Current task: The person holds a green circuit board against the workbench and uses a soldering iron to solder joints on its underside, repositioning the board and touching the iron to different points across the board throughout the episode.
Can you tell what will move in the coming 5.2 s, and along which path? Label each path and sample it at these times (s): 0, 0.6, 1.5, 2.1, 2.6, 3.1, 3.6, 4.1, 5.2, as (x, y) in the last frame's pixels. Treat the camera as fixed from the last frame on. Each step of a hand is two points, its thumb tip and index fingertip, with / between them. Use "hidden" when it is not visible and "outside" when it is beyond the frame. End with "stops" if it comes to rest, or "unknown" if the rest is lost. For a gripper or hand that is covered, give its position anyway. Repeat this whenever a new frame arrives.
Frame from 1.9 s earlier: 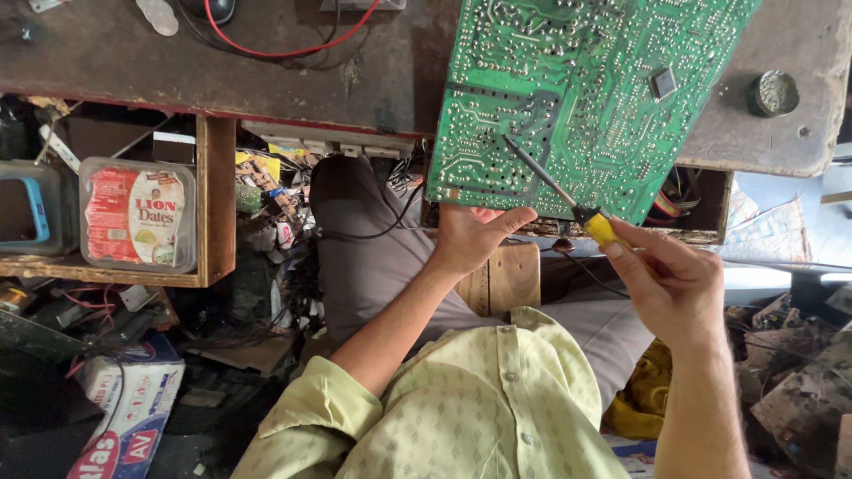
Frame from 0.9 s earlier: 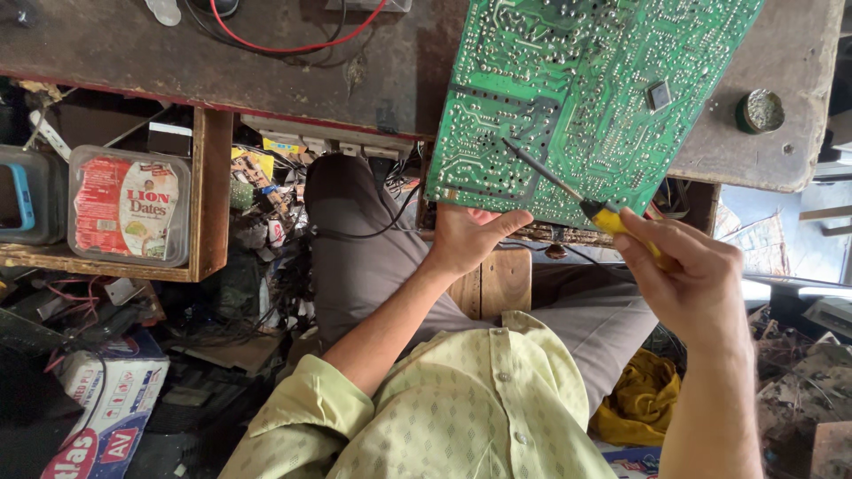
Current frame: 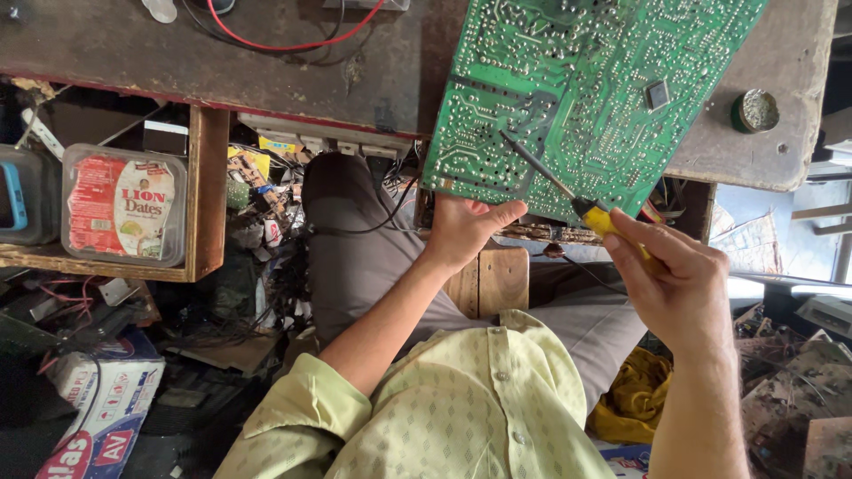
green circuit board: (580, 88) (578, 90) (575, 107) (608, 133) (612, 113) (609, 112) (611, 113) (611, 113) (608, 121)
yellow-handled soldering iron: (592, 214) (588, 220) (633, 251) (663, 285) (609, 251) (596, 259) (592, 257) (584, 260) (583, 263)
left hand: (521, 208)/(510, 176) (491, 237)/(475, 198) (457, 201)/(431, 131) (514, 218)/(476, 162) (508, 219)/(481, 161) (509, 217)/(481, 163) (510, 201)/(482, 153) (526, 112)/(490, 70) (525, 114)/(492, 72)
right hand: (614, 241)/(621, 216) (607, 245)/(616, 218) (645, 279)/(656, 261) (668, 308)/(687, 290) (616, 279)/(628, 257) (607, 286)/(620, 263) (600, 285)/(613, 263) (595, 288)/(607, 266) (592, 290)/(604, 270)

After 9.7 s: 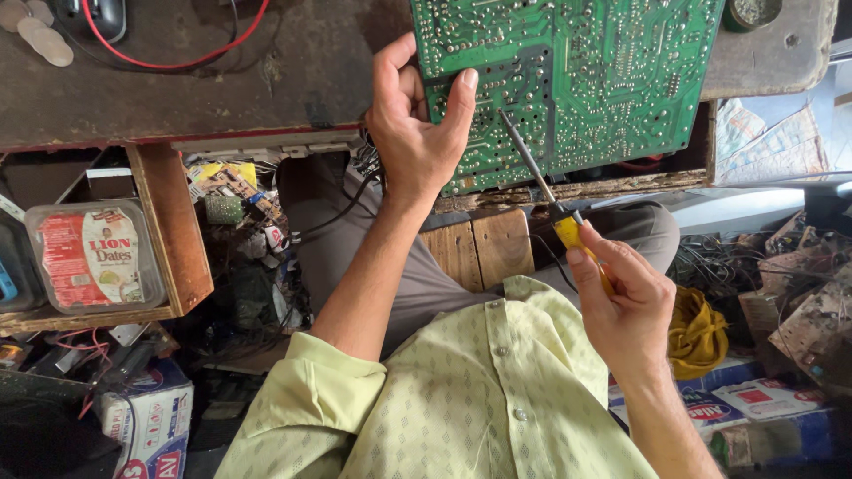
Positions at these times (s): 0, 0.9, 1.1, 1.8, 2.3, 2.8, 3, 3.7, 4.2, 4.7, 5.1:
green circuit board: (564, 60) (561, 59) (550, 62) (525, 68) (523, 72) (524, 72) (522, 74) (522, 71) (515, 70) (512, 67) (511, 64)
yellow-handled soldering iron: (564, 225) (746, 220) (756, 250) (705, 283) (659, 285) (694, 274) (699, 276) (711, 269) (683, 282) (688, 278) (708, 271)
left hand: (468, 72)/(423, 38) (466, 73)/(422, 37) (461, 74)/(416, 43) (444, 70)/(403, 45) (441, 71)/(402, 46) (442, 70)/(404, 45) (443, 71)/(403, 42) (443, 70)/(403, 46) (438, 70)/(397, 45) stops
right hand: (577, 253)/(584, 229) (734, 250)/(757, 231) (759, 275)/(780, 256) (719, 310)/(729, 286) (676, 312)/(667, 290) (698, 301)/(706, 277) (700, 308)/(707, 280) (727, 293)/(719, 269) (708, 308)/(685, 285) (711, 301)/(690, 275) (711, 298)/(729, 281)

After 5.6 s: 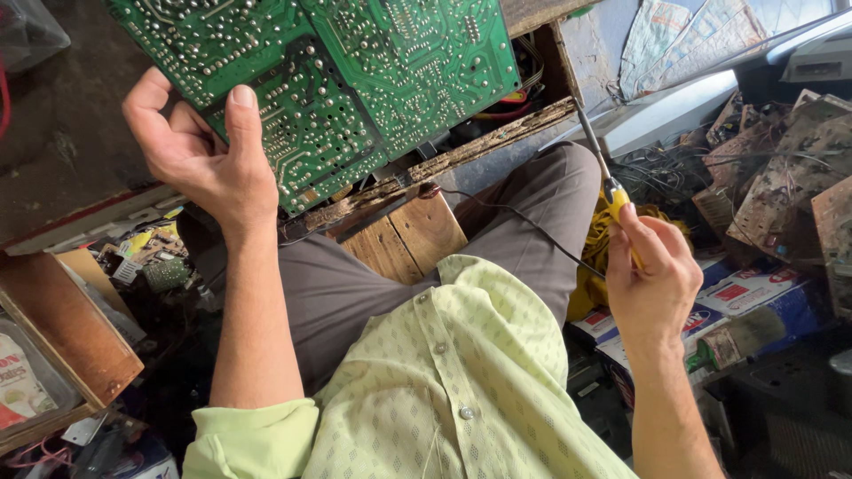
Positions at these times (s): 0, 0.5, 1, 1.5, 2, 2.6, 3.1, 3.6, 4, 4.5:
green circuit board: (324, 57) (324, 58) outside (300, 4) (338, 19) (342, 28) (347, 40) (357, 48) stops
yellow-handled soldering iron: (616, 198) (614, 207) (682, 116) outside outside (467, 209) (473, 232) (509, 213) (523, 179) (526, 165)
left hand: (241, 88)/(182, 71) (241, 91)/(185, 77) (242, 91)/(186, 79) (258, 94)/(190, 67) (266, 84)/(197, 60) (266, 82)/(199, 59) stops
right hand: (619, 229)/(626, 207) (621, 240)/(629, 216) (708, 183)/(701, 155) (718, 31)/(716, 9) (697, 42)/(676, 7) (488, 223)/(495, 206) (496, 242)/(494, 230) (530, 225)/(538, 205) (554, 198)/(552, 178) (563, 180)/(552, 161)

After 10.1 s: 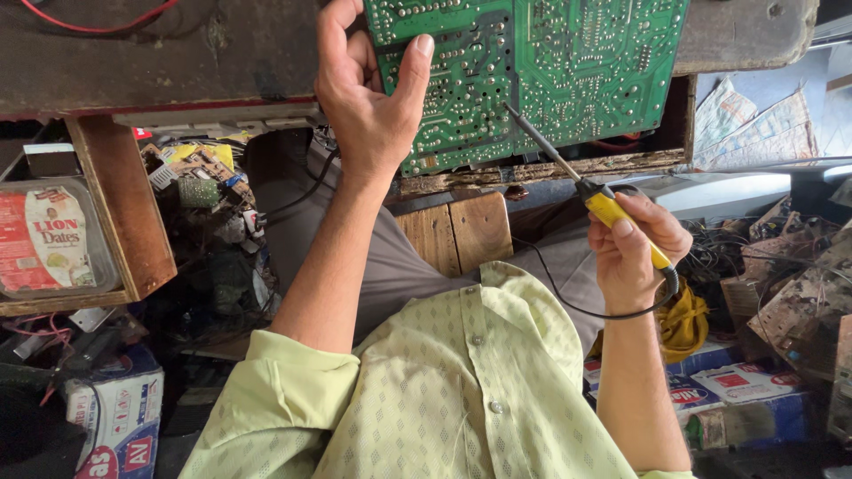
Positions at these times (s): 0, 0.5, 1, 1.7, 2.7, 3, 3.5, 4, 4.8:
yellow-handled soldering iron: (598, 201) (601, 194) (594, 199) (602, 195) (675, 104) (691, 72) (815, 44) (644, 199) (622, 180)
right hand: (626, 225)/(624, 201) (630, 217)/(627, 194) (614, 230)/(621, 200) (632, 220)/(628, 195) (725, 105)/(722, 96) (756, 61)/(735, 52) (851, 63)/(836, 38) (684, 221)/(686, 206) (657, 194)/(650, 182)

